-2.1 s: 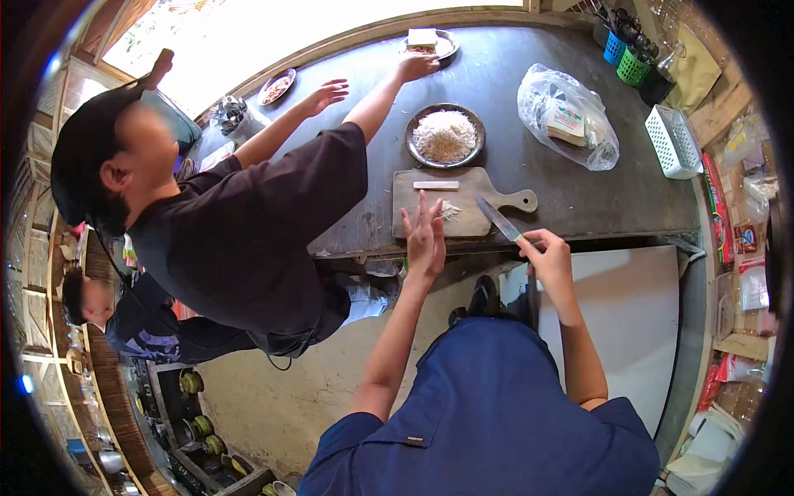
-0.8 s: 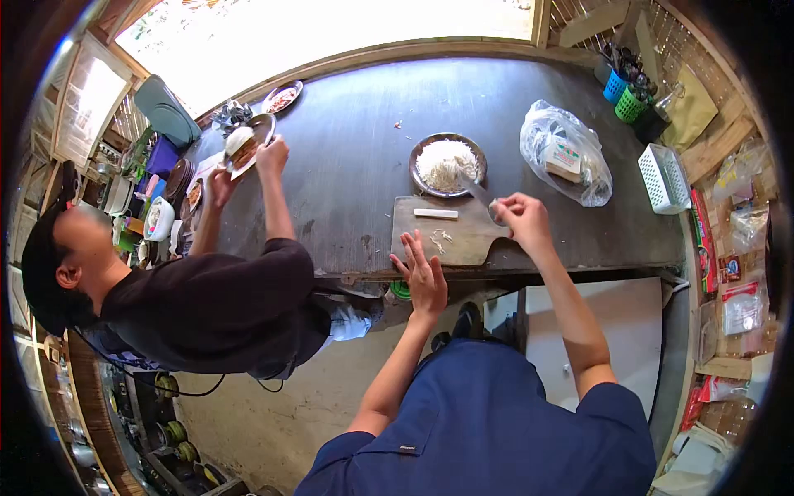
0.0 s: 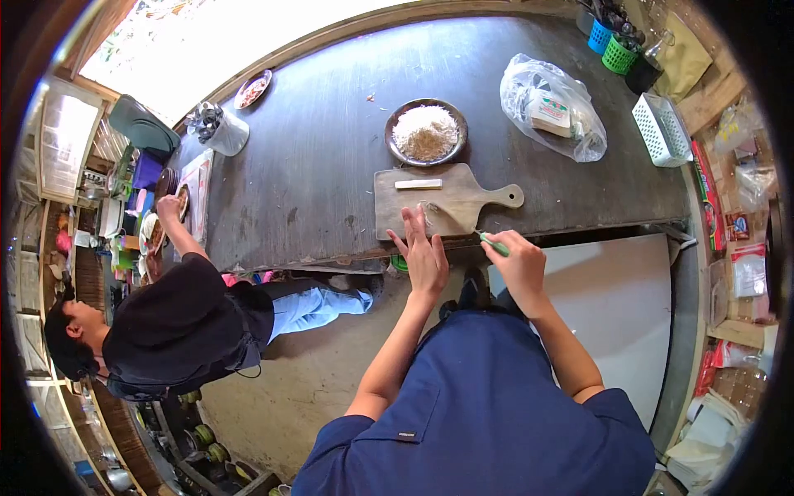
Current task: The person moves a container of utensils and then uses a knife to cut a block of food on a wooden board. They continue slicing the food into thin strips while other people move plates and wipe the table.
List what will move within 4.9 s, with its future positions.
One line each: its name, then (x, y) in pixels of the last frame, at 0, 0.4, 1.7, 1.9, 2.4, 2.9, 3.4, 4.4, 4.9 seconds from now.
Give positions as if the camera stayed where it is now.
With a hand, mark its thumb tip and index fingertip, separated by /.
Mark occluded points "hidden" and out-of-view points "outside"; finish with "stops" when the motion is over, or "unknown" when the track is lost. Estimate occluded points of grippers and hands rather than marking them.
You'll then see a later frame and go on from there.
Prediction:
green-handled kitchen knife: (469, 229) (459, 225) (448, 230) (457, 172) (480, 173) (485, 218) (454, 230) (448, 233) (442, 225)
white rectangular strip of food: (418, 185) (418, 185) (418, 185) (418, 185) (429, 184) (427, 198) (423, 215) (422, 213) hidden
right hand: (487, 243)/(492, 237) (481, 236)/(482, 230) (469, 245)/(466, 247) (479, 186)/(479, 191) (490, 187)/(495, 176) (500, 241)/(505, 230) (468, 251)/(469, 237) (462, 247)/(471, 246) (453, 233)/(461, 234)

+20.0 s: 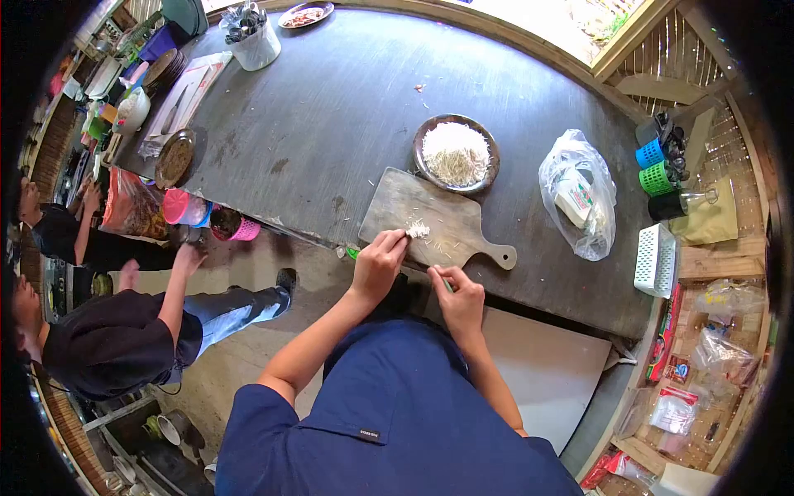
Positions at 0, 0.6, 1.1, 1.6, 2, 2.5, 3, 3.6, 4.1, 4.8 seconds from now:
green-handled kitchen knife: (427, 265) (423, 255) (426, 266) (424, 259) (424, 259) (426, 260) (428, 268) (422, 255) (425, 263) (418, 247)

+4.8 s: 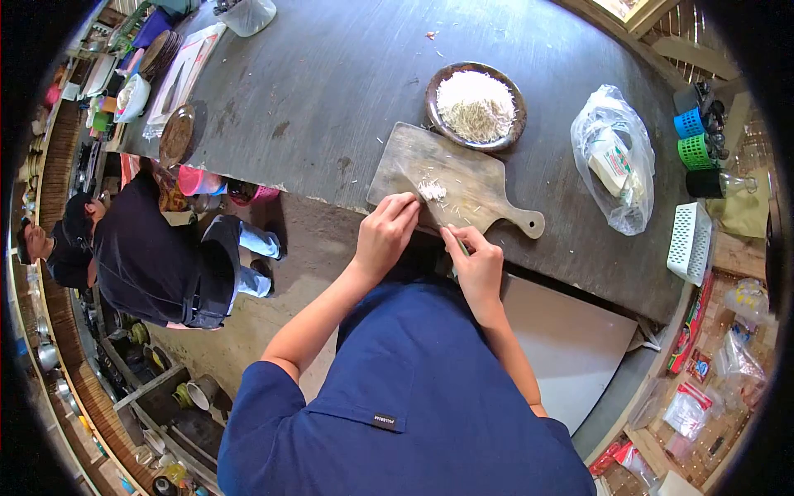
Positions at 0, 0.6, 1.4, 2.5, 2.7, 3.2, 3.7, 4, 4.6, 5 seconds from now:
green-handled kitchen knife: (433, 212) (438, 226) (434, 214) (438, 225) (433, 217) (432, 215) (439, 229) (432, 214) (437, 224) (433, 217)

